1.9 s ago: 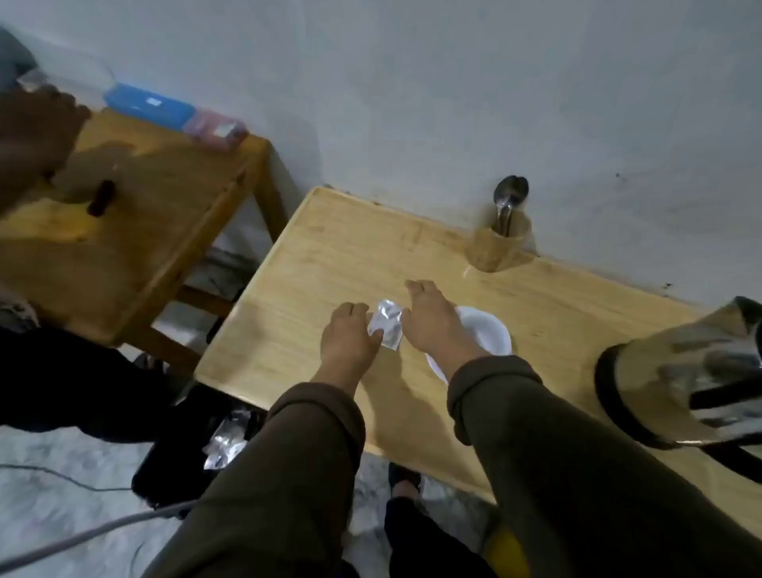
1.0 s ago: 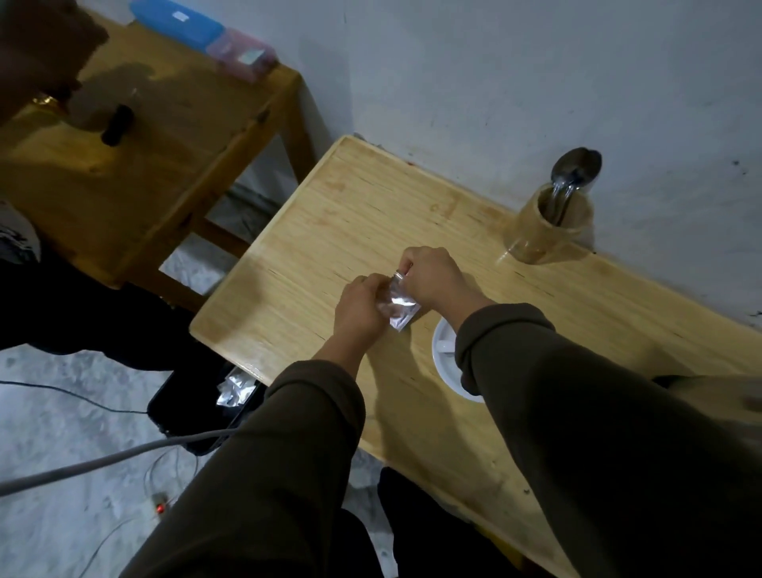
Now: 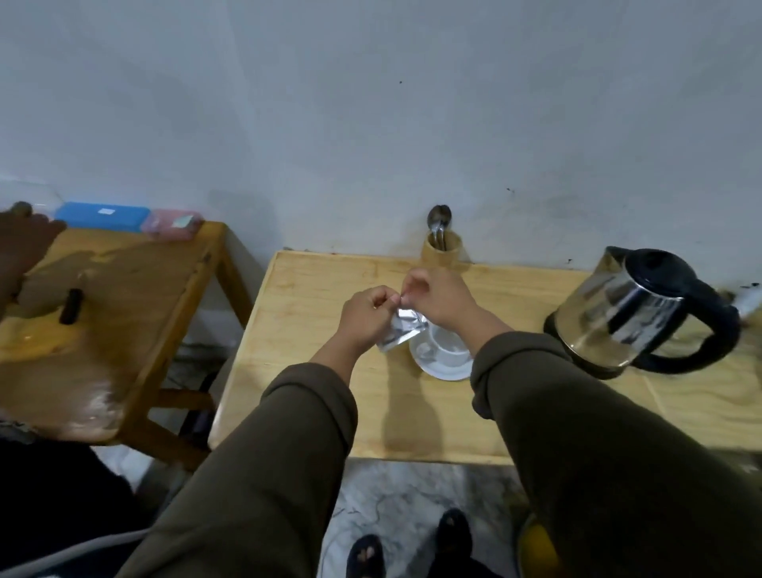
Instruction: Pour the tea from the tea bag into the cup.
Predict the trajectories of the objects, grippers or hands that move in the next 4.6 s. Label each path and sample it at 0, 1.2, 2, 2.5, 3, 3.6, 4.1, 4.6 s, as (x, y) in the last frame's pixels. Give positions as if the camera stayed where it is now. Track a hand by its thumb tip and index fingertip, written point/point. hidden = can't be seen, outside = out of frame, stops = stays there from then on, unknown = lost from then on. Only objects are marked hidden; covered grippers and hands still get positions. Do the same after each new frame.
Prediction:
silver foil tea sachet: (402, 327) (448, 318) (443, 336) (443, 327) (445, 321) (453, 323) (446, 322) (446, 320)
left hand: (395, 298)/(403, 307) (443, 298)/(456, 302) unknown
right hand: (405, 301)/(402, 299) (475, 310)/(472, 311) (471, 334)/(463, 326) (470, 327)/(467, 328) (471, 323)/(481, 326) (473, 321)/(488, 326) (466, 319)/(464, 322) (468, 312)/(466, 313)

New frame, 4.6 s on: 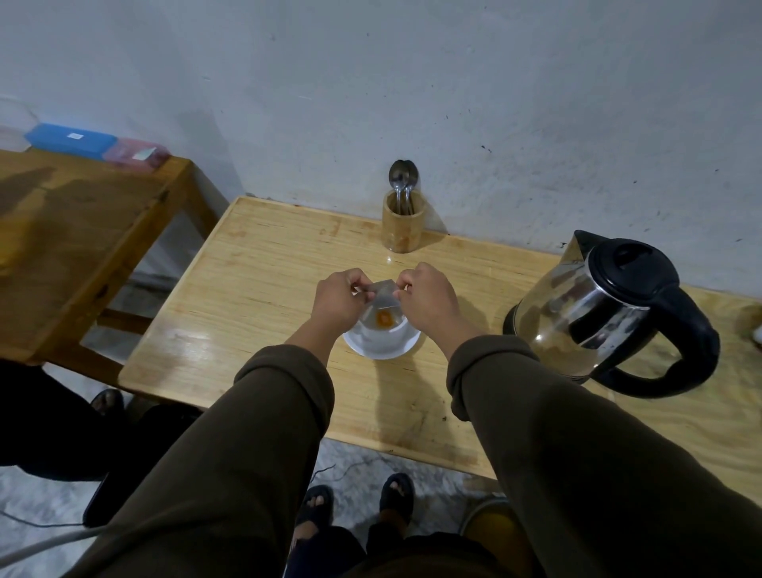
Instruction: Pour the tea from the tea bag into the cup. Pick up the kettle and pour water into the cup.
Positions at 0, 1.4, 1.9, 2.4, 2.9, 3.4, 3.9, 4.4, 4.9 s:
silver foil tea sachet: (382, 293) (301, 305) (299, 318) stops
steel electric kettle with black handle: (596, 312) (596, 312) (596, 312) (596, 312) (596, 312) (579, 308) (573, 304) (543, 290) (508, 291)
left hand: (367, 294)/(372, 293) (271, 309)/(278, 301) (281, 333)/(285, 337) (279, 319)/(287, 310) (356, 357)/(327, 321) (399, 351)/(358, 335) (406, 351)/(352, 339) (402, 349)/(353, 340) (369, 334)/(349, 326)
right hand: (398, 287)/(398, 288) (304, 320)/(296, 318) (302, 337)/(295, 344) (303, 320)/(306, 321) (430, 266)/(419, 256) (632, 340)/(668, 290) (680, 356)/(680, 335) (657, 296)/(650, 277) (578, 254)/(570, 243)

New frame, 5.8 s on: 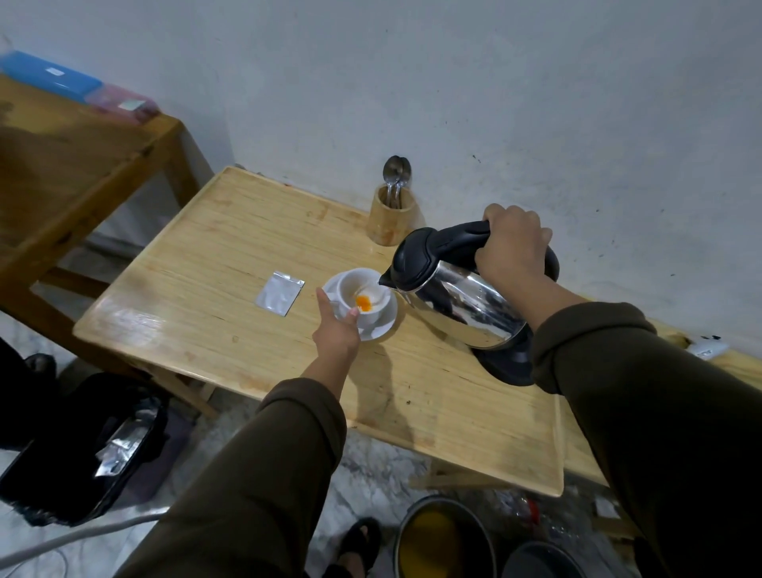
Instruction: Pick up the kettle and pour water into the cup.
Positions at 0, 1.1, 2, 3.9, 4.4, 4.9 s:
steel electric kettle with black handle: (464, 290) (470, 292) (474, 291) (570, 316) (561, 322) (562, 324)
left hand: (356, 305)/(317, 289) (355, 307)/(318, 289) (356, 306)/(319, 289) (369, 342)/(330, 318) (363, 338)/(333, 317) (354, 342)/(339, 316)
right hand: (496, 239)/(489, 224) (503, 242)/(500, 228) (506, 239)/(502, 224) (620, 356)/(634, 337) (597, 359)/(622, 353) (568, 365)/(614, 387)

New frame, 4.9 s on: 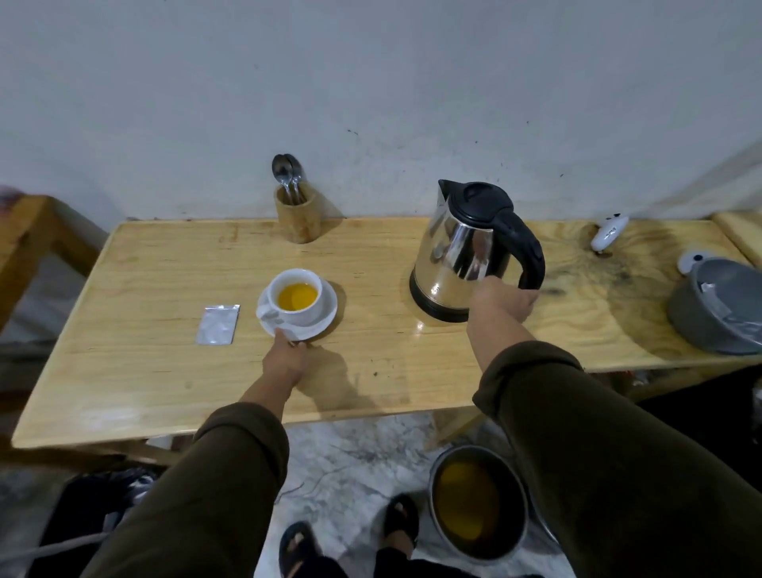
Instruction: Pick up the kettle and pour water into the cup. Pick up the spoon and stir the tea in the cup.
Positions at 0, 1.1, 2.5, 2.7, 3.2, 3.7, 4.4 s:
metal spoon: (293, 189) (292, 186) (297, 144) (303, 150) (313, 282) (320, 288) (307, 285)
left hand: (303, 341)/(281, 324) (264, 311)/(270, 312) (266, 308)/(268, 307) (267, 308)/(265, 309) (265, 302)/(263, 308) stops
right hand: (487, 284)/(531, 288) (294, 190)/(293, 194) (292, 142)/(294, 144) (299, 153)/(296, 155) (295, 277)/(288, 269) (297, 279)/(301, 300) (297, 275)/(296, 277)

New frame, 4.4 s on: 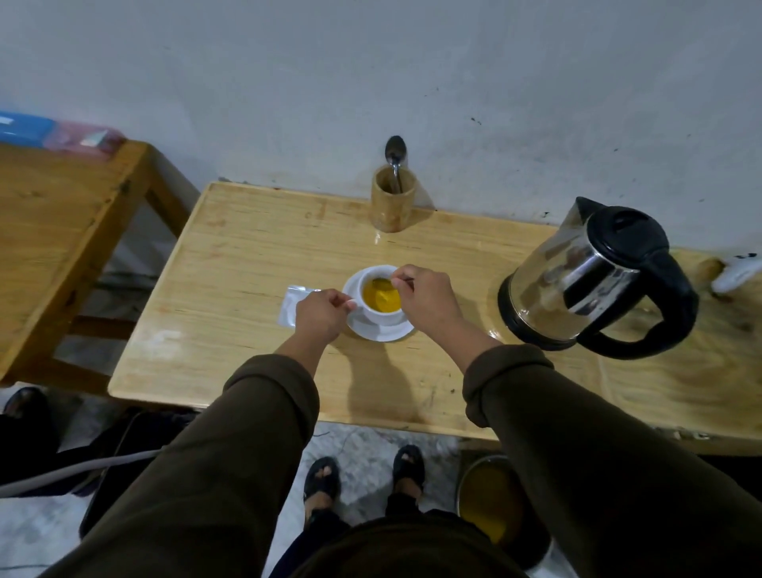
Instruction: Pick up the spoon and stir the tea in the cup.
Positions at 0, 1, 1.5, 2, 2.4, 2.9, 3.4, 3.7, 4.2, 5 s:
right hand: (397, 278)/(393, 279) (391, 282)/(386, 286) (401, 270)/(393, 275) (394, 272)/(395, 282) (388, 274)/(382, 279) (397, 265)/(392, 270) (400, 261)/(398, 269) (388, 269)/(387, 282) stops

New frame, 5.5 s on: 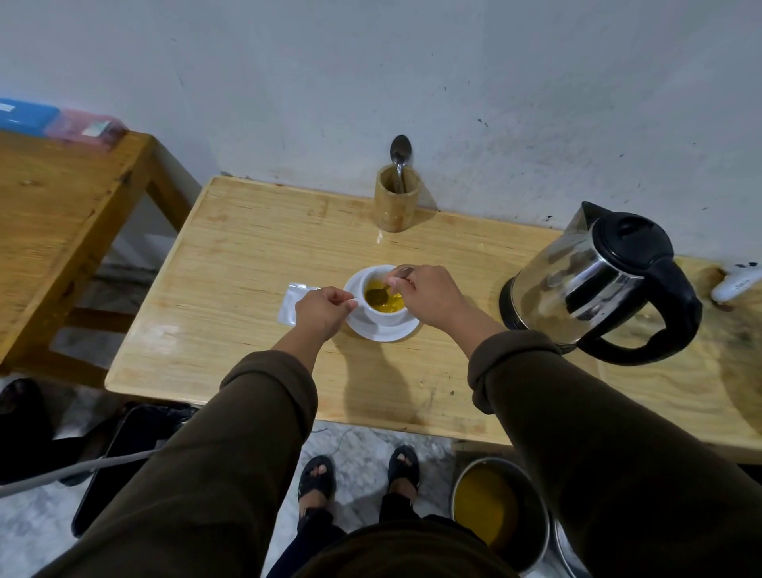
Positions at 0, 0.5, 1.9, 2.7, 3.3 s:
metal spoon: (394, 280) (392, 276) (403, 343) (441, 340) (448, 343)
right hand: (392, 276)/(389, 289) (394, 268)/(388, 276) (399, 357)/(402, 348) (437, 362)/(438, 356) (446, 356)/(449, 368)

